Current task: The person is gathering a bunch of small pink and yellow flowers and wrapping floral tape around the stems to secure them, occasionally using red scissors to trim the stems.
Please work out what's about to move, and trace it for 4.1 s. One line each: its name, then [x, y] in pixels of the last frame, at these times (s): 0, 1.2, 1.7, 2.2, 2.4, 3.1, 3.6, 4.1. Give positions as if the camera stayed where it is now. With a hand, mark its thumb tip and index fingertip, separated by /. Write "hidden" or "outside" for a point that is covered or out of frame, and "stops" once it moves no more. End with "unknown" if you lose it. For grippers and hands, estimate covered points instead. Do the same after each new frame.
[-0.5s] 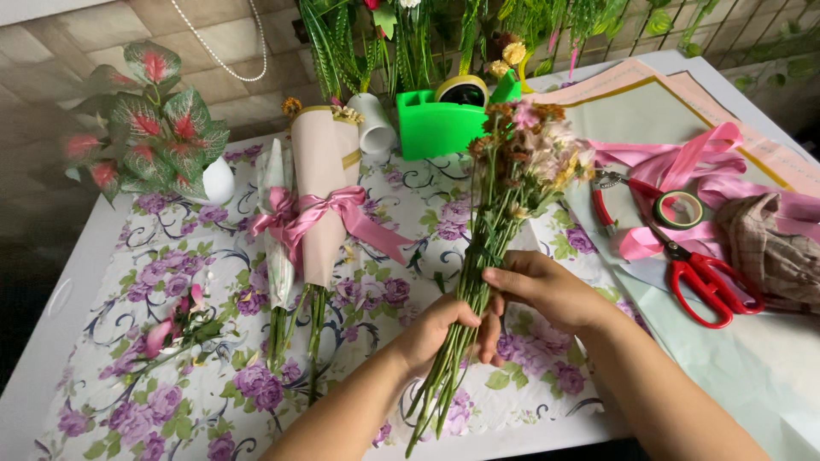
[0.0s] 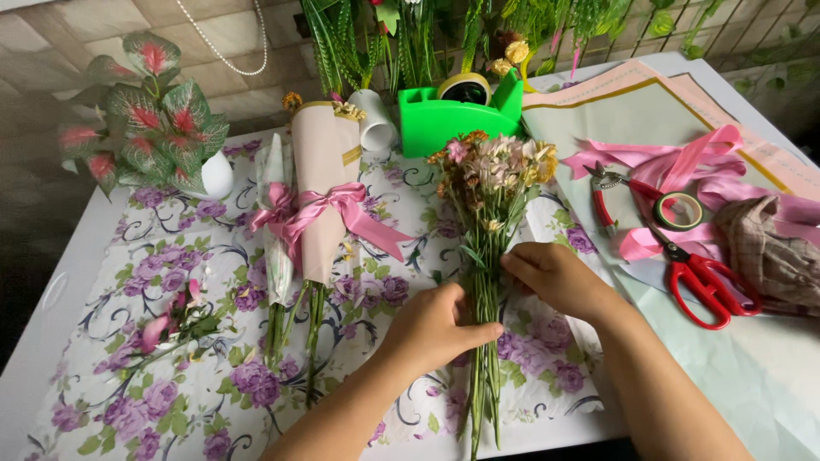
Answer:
bunch of small pink and yellow flowers: [487, 256] [470, 259] stops
red-handled scissors: [698, 274] [688, 271] [729, 282] [520, 303] [503, 297] [707, 290] [699, 296] [692, 305]
left hand: [506, 332]/[463, 319] [454, 254]/[454, 254] [450, 258]/[446, 257] [451, 261]/[452, 256] [454, 262]/[452, 255] [387, 236]/[387, 248] [369, 231]/[356, 201] [376, 255]/[385, 212]
right hand: [506, 261]/[507, 277] [689, 295]/[714, 275] [712, 310]/[736, 311] [526, 336]/[538, 285] [509, 317]/[524, 279] [700, 304]/[729, 285] [704, 311]/[714, 292] [709, 319]/[699, 290]

